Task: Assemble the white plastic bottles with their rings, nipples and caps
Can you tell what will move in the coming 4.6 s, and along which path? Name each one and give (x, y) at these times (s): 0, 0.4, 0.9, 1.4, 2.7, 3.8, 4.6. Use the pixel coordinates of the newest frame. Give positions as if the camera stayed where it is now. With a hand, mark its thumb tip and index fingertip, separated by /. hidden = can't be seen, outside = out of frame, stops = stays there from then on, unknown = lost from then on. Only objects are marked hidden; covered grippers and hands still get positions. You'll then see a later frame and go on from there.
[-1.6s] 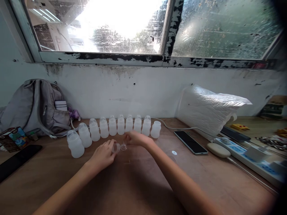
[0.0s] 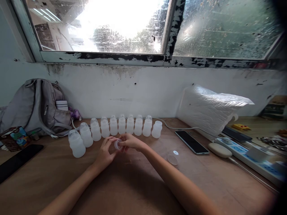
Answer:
white plastic bottle: (157, 130) (157, 130) (157, 130) (157, 131) (127, 143) (124, 144) (123, 144)
translucent screw ring: (118, 145) (116, 148) (118, 148) (122, 151) (118, 143) (116, 143) (114, 141)
clear silicone nipple: (118, 144) (117, 148) (118, 148) (122, 150) (114, 142) hidden hidden
left hand: (119, 149)/(119, 140) (117, 151)/(117, 145) (118, 152)/(120, 144) (120, 155)/(123, 146) (121, 144)/(119, 141) (120, 141)/(120, 136) (116, 135)/(114, 130)
right hand: (117, 145)/(118, 143) (118, 148)/(119, 146) (119, 148)/(120, 146) (149, 124)/(151, 120) (127, 149)/(122, 138) (125, 155)/(125, 140) (119, 152)/(125, 140)

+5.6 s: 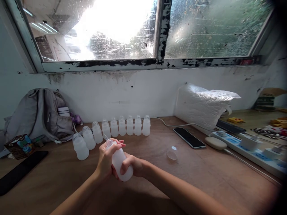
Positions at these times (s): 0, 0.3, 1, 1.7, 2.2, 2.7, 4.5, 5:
white plastic bottle: (122, 165) (124, 163) (120, 161) (125, 155) (118, 149) (119, 149) (121, 154) (125, 162)
translucent screw ring: (111, 147) (111, 146) (118, 151) (131, 143) (118, 137) (124, 138) (131, 150) (136, 161)
clear silicone nipple: (108, 140) (107, 142) (117, 147) (133, 138) (118, 133) (125, 134) (136, 148) (141, 160)
clear plastic cap: (172, 156) (172, 156) (171, 154) (140, 147) (124, 173) (135, 140) hidden (139, 161)
left hand: (119, 144)/(120, 146) (119, 144)/(120, 145) (127, 151)/(122, 145) (129, 156)/(127, 147) (120, 148)/(116, 144) (120, 148)/(116, 144) (118, 148)/(118, 150) (121, 154)/(121, 157)
right hand: (122, 171)/(116, 171) (123, 171)/(119, 172) (168, 150)/(171, 147) (149, 130)/(147, 127) (122, 185)/(124, 161) (133, 147)/(135, 138) unknown

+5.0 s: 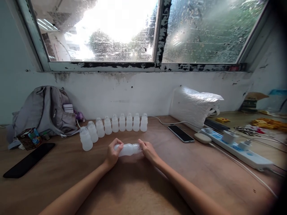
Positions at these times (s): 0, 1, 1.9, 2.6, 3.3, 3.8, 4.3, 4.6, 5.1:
white plastic bottle: (126, 150) (128, 154) (135, 151) (155, 128) (153, 126) stops
translucent screw ring: (135, 149) (138, 153) (138, 142) (156, 122) (154, 120) stops
clear silicone nipple: (139, 148) (141, 153) (140, 137) (157, 119) (154, 116) stops
clear plastic cap: (138, 148) (140, 153) (140, 138) (157, 119) (154, 117) stops
left hand: (122, 143)/(123, 146) (123, 147)/(122, 152) (136, 161)/(134, 149) (137, 163)/(132, 151) (137, 162)/(134, 153) stops
right hand: (139, 139)/(142, 149) (142, 147)/(142, 154) (134, 147)/(136, 142) (151, 131)/(154, 128) unknown

